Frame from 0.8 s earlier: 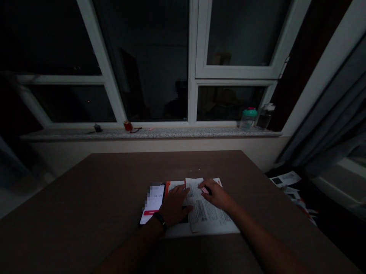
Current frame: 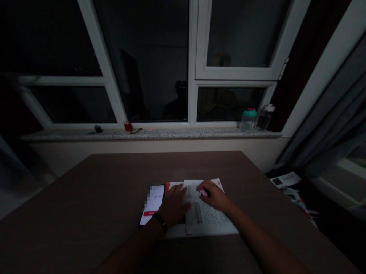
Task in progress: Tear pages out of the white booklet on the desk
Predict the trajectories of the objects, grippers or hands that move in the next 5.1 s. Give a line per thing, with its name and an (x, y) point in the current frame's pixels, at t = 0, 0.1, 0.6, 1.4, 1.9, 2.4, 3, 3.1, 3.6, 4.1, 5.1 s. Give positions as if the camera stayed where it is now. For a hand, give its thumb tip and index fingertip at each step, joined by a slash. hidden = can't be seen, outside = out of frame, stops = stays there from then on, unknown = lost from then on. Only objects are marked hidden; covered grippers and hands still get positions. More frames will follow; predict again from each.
small pink cutter: (204, 193) (204, 192) (203, 190) (200, 189) (206, 187) (211, 185) (210, 187) (210, 186) (212, 183) (210, 182) (199, 195)
left hand: (190, 205)/(187, 190) (189, 204)/(187, 189) (191, 208)/(195, 190) (189, 209)/(198, 194) (192, 203)/(194, 187) (189, 205)/(187, 190) (190, 216)/(199, 201) (188, 213)/(198, 202) (191, 220)/(196, 200) (192, 223)/(198, 203) (181, 198)/(181, 188)
right hand: (202, 197)/(199, 191) (203, 197)/(199, 192) (202, 194)/(199, 188) (202, 195)/(197, 186) (206, 183)/(206, 186) (212, 188)/(209, 185) (207, 189)/(207, 185) (209, 188)/(207, 184) (211, 185)/(209, 182) (208, 185)/(207, 182) (201, 201)/(195, 194)

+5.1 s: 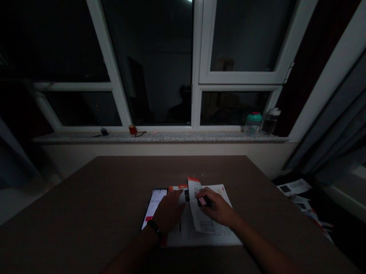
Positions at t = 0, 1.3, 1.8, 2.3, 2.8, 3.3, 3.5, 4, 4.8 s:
small pink cutter: (202, 201) (212, 198) (207, 201) stops
left hand: (183, 204)/(184, 193) (189, 217)/(191, 198) (188, 215)/(190, 198) (188, 216)/(191, 200) (188, 217)/(190, 200) (188, 217)/(190, 200) (189, 220)/(190, 200) (190, 230)/(191, 201) (190, 228)/(191, 202)
right hand: (204, 207)/(198, 200) (207, 200)/(202, 195) (205, 208)/(199, 195) stops

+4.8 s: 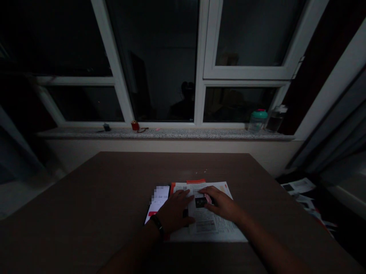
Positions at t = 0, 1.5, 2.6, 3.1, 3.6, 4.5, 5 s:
small pink cutter: (208, 199) (208, 199) (213, 196) (214, 196) (216, 195) stops
right hand: (207, 206)/(200, 192) (207, 207)/(200, 193) (210, 201)/(206, 193) (211, 200)/(207, 193) (212, 199)/(209, 193) stops

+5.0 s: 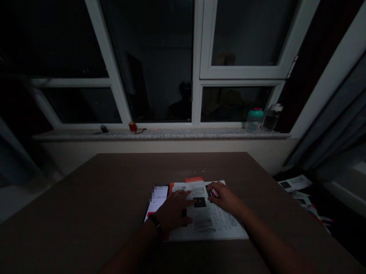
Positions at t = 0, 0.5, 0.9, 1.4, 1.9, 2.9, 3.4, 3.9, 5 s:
small pink cutter: (215, 193) (215, 194) (215, 195) (209, 197) (213, 196) (214, 194) (215, 196) (212, 190) (208, 191)
left hand: (190, 224)/(196, 201) (190, 224)/(197, 201) (190, 224)/(197, 201) (190, 223)/(197, 201) (190, 222)/(197, 202) (191, 225)/(197, 201) (190, 223)/(196, 201) (191, 224)/(197, 201) (200, 230)/(203, 206)
right hand: (211, 199)/(209, 192) (212, 205)/(209, 193) (213, 206)/(208, 196) (206, 207)/(204, 199) (210, 202)/(207, 196) (211, 198)/(208, 195) (211, 203)/(209, 197) (210, 193)/(208, 190) (207, 190)/(202, 189)

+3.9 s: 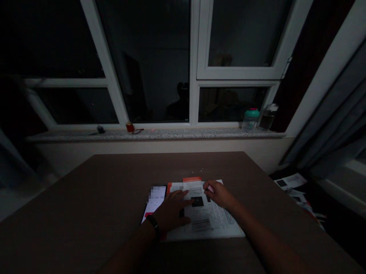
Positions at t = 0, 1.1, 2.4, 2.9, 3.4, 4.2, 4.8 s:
loose printed page with orange edge: (196, 203) (190, 200) (189, 195) stops
small pink cutter: (209, 190) (205, 191) (202, 195) (202, 199) (202, 200) (202, 204) (203, 210)
left hand: (188, 224)/(194, 201) (197, 229)/(200, 206) (191, 226)/(197, 203) (190, 228)/(196, 204) (190, 227)/(196, 204) (192, 228)/(197, 204) (188, 223)/(196, 205)
right hand: (207, 192)/(205, 190) (204, 190)/(200, 188) (202, 199)/(204, 197) (202, 204)/(204, 201) (202, 206)/(205, 203) (203, 211)/(207, 206) (204, 217)/(207, 211)

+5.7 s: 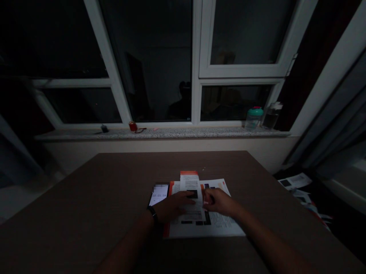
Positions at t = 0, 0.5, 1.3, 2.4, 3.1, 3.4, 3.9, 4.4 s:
small pink cutter: (205, 202) (204, 202) (203, 196) (201, 207) (201, 208) (203, 198) (203, 197) (203, 195)
left hand: (184, 213)/(196, 204) (188, 220)/(198, 205) (191, 224)/(197, 201) (186, 213)/(197, 203) (187, 213)/(198, 203) (188, 216)/(198, 204) (193, 222)/(199, 213) (192, 225)/(199, 213)
right hand: (206, 209)/(210, 204) (207, 209)/(208, 205) (204, 198)/(205, 198) (203, 211)/(204, 210) (203, 213)/(203, 211) (204, 202)/(205, 201) (204, 200)/(205, 200) (205, 198)/(205, 199)

